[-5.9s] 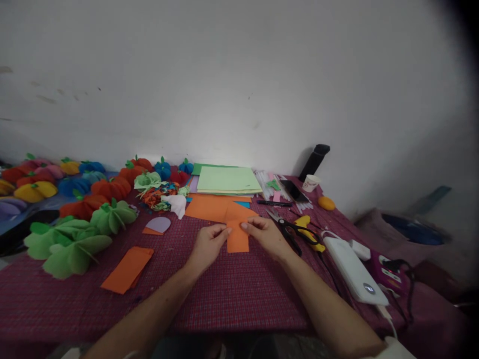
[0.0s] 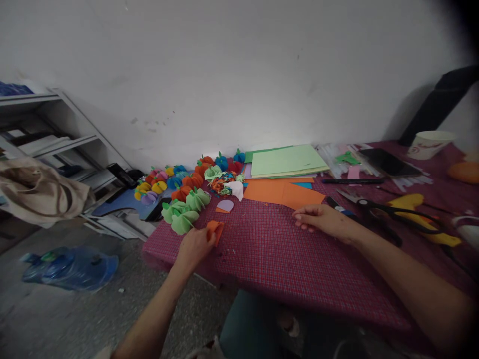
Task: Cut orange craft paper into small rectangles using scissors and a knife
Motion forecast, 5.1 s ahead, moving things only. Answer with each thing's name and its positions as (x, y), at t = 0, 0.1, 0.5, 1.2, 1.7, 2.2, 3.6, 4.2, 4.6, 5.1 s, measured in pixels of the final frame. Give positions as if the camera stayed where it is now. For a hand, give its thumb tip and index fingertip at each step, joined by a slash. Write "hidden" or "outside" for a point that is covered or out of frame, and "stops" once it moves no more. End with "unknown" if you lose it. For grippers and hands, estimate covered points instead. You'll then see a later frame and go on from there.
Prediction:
orange paper sheet: (265, 191) (265, 191) (265, 191) (265, 191) (265, 191) (265, 191) (263, 189) (298, 189) (293, 195) (301, 210)
left hand: (214, 233)/(209, 239) (212, 231)/(209, 238) (211, 224)/(212, 222) (232, 242)/(230, 219) (250, 230)/(249, 216) (287, 204)/(280, 202) (268, 193)/(270, 195) (286, 193)/(279, 180) (287, 193)/(289, 193) (288, 198)/(294, 195)
right hand: (296, 217)/(294, 219) (295, 217)/(293, 219) (295, 217)/(294, 220) (306, 205)/(305, 196) (308, 211)/(310, 212) (307, 213)/(310, 214) (304, 212)/(304, 210) (316, 192)/(312, 189) (309, 196)/(305, 201) (313, 200)/(306, 195)

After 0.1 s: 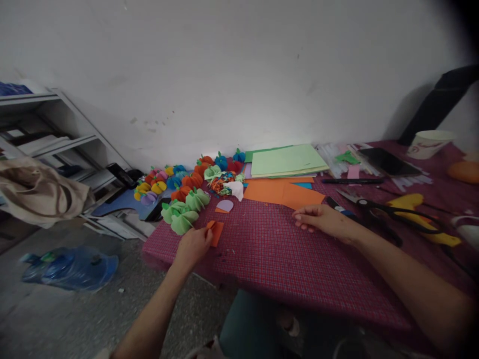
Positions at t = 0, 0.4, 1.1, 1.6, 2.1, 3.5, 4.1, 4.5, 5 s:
orange paper sheet: (265, 191) (265, 191) (265, 191) (265, 191) (265, 191) (263, 189) (298, 189) (293, 195) (300, 210)
left hand: (212, 231)/(209, 239) (211, 224)/(212, 222) (232, 242)/(229, 219) (250, 231)/(249, 216) (287, 204)/(280, 202) (268, 193)/(269, 195) (286, 193)/(279, 180) (287, 193)/(289, 193) (288, 198)/(294, 195)
right hand: (295, 217)/(293, 219) (295, 217)/(294, 220) (306, 205)/(305, 196) (308, 210)/(310, 212) (307, 213)/(310, 214) (304, 212)/(303, 210) (316, 192)/(312, 189) (309, 196)/(305, 201) (313, 200)/(306, 195)

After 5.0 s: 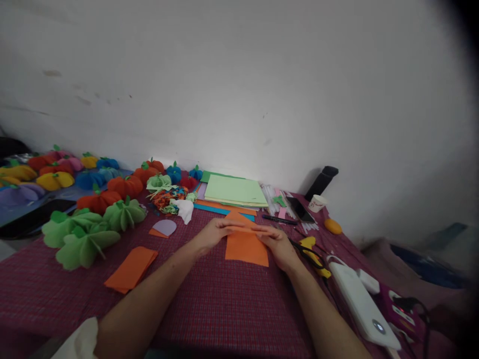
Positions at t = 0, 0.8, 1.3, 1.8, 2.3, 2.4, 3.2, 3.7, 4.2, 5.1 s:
orange paper sheet: (246, 243) (249, 244) (248, 245) (247, 246) (247, 247) (246, 247) (239, 256) (240, 257) (240, 256) (250, 243)
left hand: (239, 231)/(244, 228) (230, 233)/(239, 238) (229, 233)/(237, 239) (229, 233)/(236, 239) (228, 234)/(238, 240) (228, 234)/(237, 240) (243, 241)/(232, 250) (243, 238)/(232, 247) (243, 239)/(234, 247) (242, 234)/(242, 242)
right hand: (259, 236)/(254, 230) (262, 236)/(261, 236) (262, 240)/(260, 238) (265, 239)/(260, 239) (256, 242)/(260, 239) (255, 242)/(260, 239) (247, 251)/(250, 248) (248, 242)/(246, 242) (253, 237)/(252, 245) (259, 231)/(261, 238)

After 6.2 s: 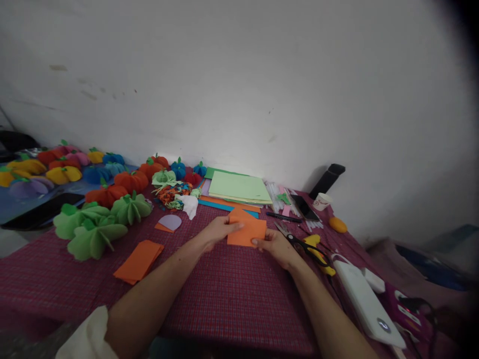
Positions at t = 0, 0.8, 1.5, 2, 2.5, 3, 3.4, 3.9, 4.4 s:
orange paper sheet: (247, 233) (242, 250) (242, 259) (239, 256) (237, 262) (247, 260) (250, 251) (245, 252) (237, 293)
left hand: (244, 226)/(245, 227) (247, 234)/(244, 243) (245, 244)/(238, 251) (243, 240)/(237, 247) (241, 246)/(238, 253) (243, 242)/(239, 247) (239, 231)/(236, 237) (247, 235)/(246, 237) (245, 268)/(239, 270)
right hand: (254, 242)/(253, 242) (251, 243)/(248, 242) (249, 244)/(249, 248) (261, 242)/(260, 245) (248, 248)/(247, 252) (257, 245)/(256, 248) (261, 240)/(260, 243) (259, 244)/(259, 246) (260, 282)/(257, 289)

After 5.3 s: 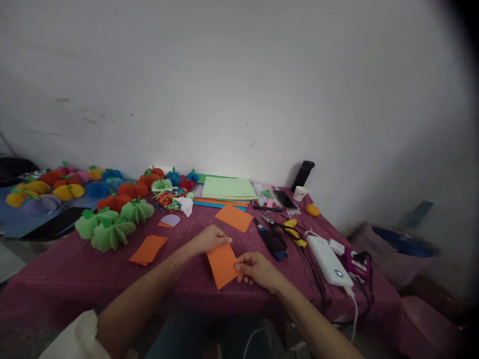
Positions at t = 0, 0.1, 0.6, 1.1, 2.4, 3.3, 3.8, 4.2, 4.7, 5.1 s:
black and blue utility knife: (269, 238) (269, 238) (264, 235) (264, 236) (247, 276) (248, 271) (245, 268) (246, 264) (243, 262) (243, 261)
left hand: (232, 240)/(220, 248) (229, 236)/(216, 245) (221, 256)/(225, 238) (212, 280)/(221, 256) (218, 261)/(224, 250) (223, 273)/(227, 251) unknown
right hand: (235, 267)/(235, 271) (234, 270)/(233, 272) (269, 246)/(269, 237) (271, 246)/(270, 235) (260, 290)/(249, 270) (257, 281)/(247, 269) (254, 278)/(242, 265) (255, 274)/(245, 262) (252, 271)/(242, 260) (252, 271)/(242, 260)

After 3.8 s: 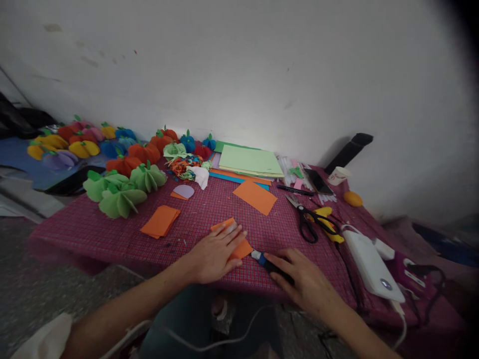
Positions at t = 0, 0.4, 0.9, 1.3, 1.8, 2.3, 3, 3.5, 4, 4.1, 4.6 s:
black and blue utility knife: (272, 266) (273, 261) (269, 259) (269, 257) (273, 254) (270, 253) (271, 249) (267, 249) (267, 246) (266, 245) (262, 242)
right hand: (277, 273)/(264, 256) (279, 269)/(267, 253) (275, 265)/(264, 250) (275, 265)/(264, 249) (280, 262)/(269, 248) (274, 259)/(262, 245) (277, 257)/(265, 244) (270, 255)/(259, 241) (273, 253)/(262, 240) (271, 252)/(260, 239) (265, 249)/(256, 235)

